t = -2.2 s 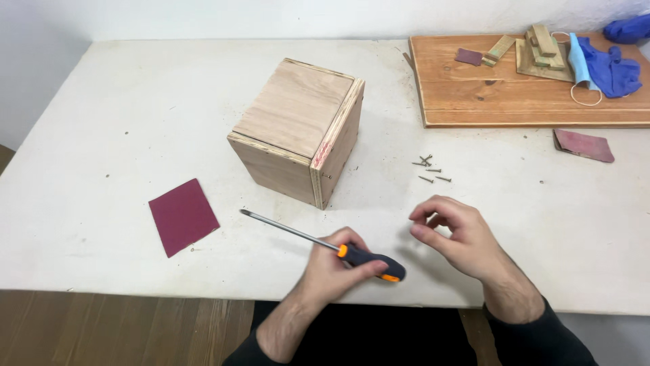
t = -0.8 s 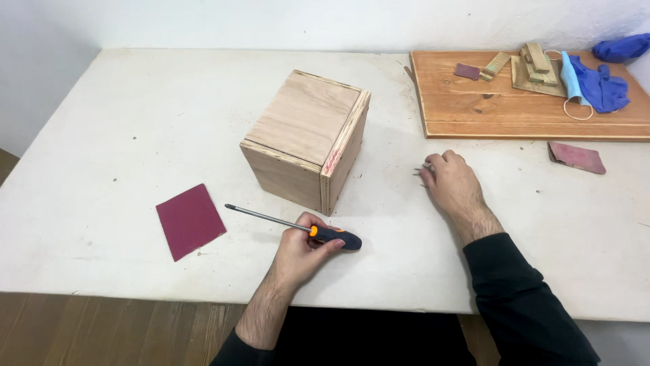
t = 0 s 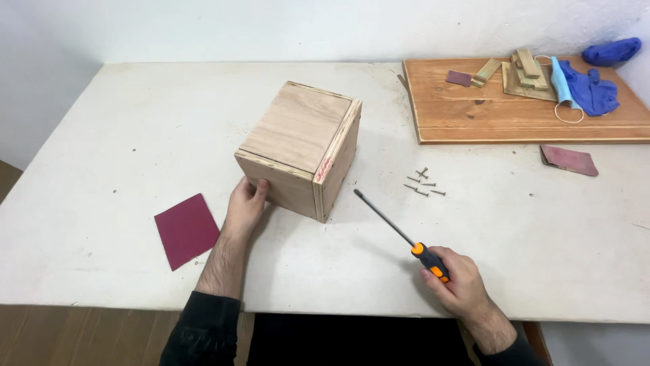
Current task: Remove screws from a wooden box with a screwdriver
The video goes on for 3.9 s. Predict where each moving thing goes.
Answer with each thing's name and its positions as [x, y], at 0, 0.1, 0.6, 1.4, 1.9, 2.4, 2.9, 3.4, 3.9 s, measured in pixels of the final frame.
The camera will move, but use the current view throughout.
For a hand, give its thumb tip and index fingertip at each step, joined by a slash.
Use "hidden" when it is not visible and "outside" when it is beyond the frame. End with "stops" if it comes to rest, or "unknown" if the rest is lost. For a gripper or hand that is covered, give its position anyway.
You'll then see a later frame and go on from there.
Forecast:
screwdriver with black and orange handle: [416, 247] [420, 243] [427, 241] [433, 243] [438, 265] [429, 281] [430, 266] [427, 241] [431, 232]
plywood box: [300, 150] [299, 150] [295, 155] [300, 168] [305, 181] [310, 182] [311, 173] [312, 157] [313, 157]
small brass screw: hidden hidden hidden hidden [326, 205] [326, 205] [326, 205] [336, 171] [339, 171]
left hand: [262, 178]/[259, 174] [264, 180]/[263, 178] [256, 161]/[261, 176] [276, 119]/[272, 149] [287, 127]/[272, 158] [308, 127]/[269, 149] [305, 117]/[270, 142] [305, 101]/[271, 128] [305, 101]/[270, 125]
right hand: [425, 270]/[424, 255] [427, 268]/[427, 253] [431, 265]/[433, 250] [444, 271]/[440, 259] [468, 296]/[447, 287] [461, 307]/[444, 318] [462, 293]/[438, 299] [457, 266]/[437, 275] [463, 252]/[440, 266]

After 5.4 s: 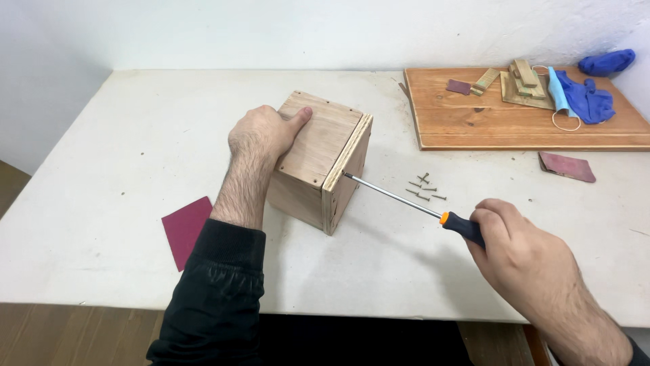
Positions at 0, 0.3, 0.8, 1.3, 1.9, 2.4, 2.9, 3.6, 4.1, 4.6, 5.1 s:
screwdriver with black and orange handle: [443, 218] [443, 216] [445, 218] [448, 215] [448, 219] [447, 216] [454, 223] [391, 250] stops
small brass screw: [344, 173] [344, 174] [346, 174] [346, 174] [346, 174] [345, 174] [347, 174] [347, 174] [348, 173] [349, 175] [415, 198]
right hand: [466, 233]/[482, 225] [464, 237]/[475, 220] [463, 229]/[479, 222] [463, 224]/[482, 222] [462, 234]/[473, 212] [462, 232]/[474, 215] [462, 243]/[476, 229] [396, 255]/[398, 242] [352, 171]/[350, 175] [357, 176]/[363, 176] [421, 202]/[423, 201]

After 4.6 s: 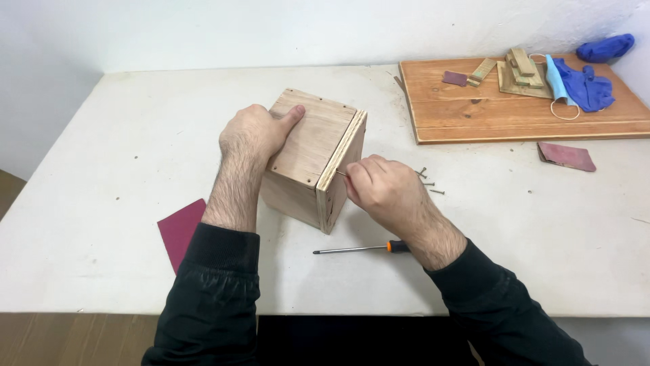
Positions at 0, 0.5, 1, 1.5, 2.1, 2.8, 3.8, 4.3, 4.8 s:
screwdriver with black and orange handle: [387, 247] [387, 247] [387, 247] [387, 247] [404, 254] [462, 222] [458, 225] [458, 229] [456, 235]
plywood box: [311, 160] [308, 160] [301, 158] [303, 164] [305, 170] stops
small brass screw: [341, 174] [410, 195] [415, 204] stops
left hand: [302, 103]/[263, 124] [300, 105]/[261, 125] [294, 100]/[254, 115] [297, 111]/[259, 125] [285, 122]/[259, 135] [294, 129]/[264, 141] stops
right hand: [349, 175]/[355, 174] [417, 198]/[419, 197] [424, 205]/[424, 201] [411, 227]/[418, 214] [435, 266]/[428, 254] [500, 233]/[493, 227] [497, 229]/[482, 236] [489, 245]/[483, 229] [485, 255]/[485, 229]

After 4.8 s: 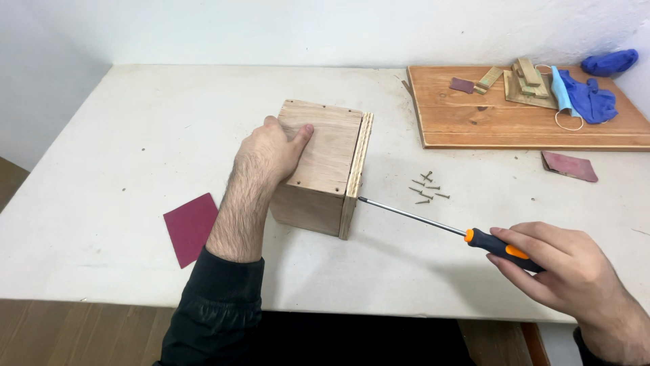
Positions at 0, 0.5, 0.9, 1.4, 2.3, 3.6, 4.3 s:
right hand: [495, 255]/[496, 230] [503, 232]/[505, 235] [486, 236]/[495, 217] [488, 233]/[493, 224] [484, 241]/[489, 218] [526, 219]/[495, 238] [501, 258]/[502, 220]

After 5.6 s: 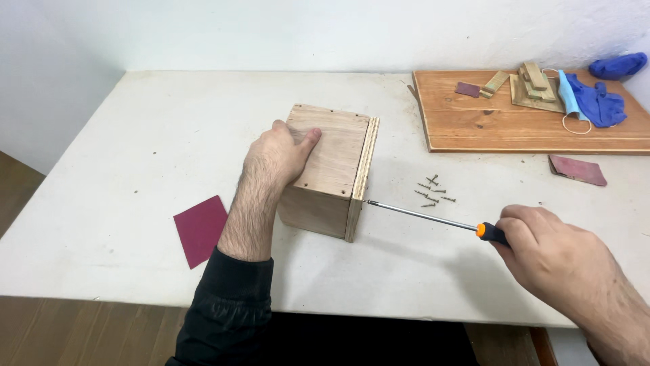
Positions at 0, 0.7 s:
right hand: [496, 236]/[512, 230] [493, 242]/[501, 222]

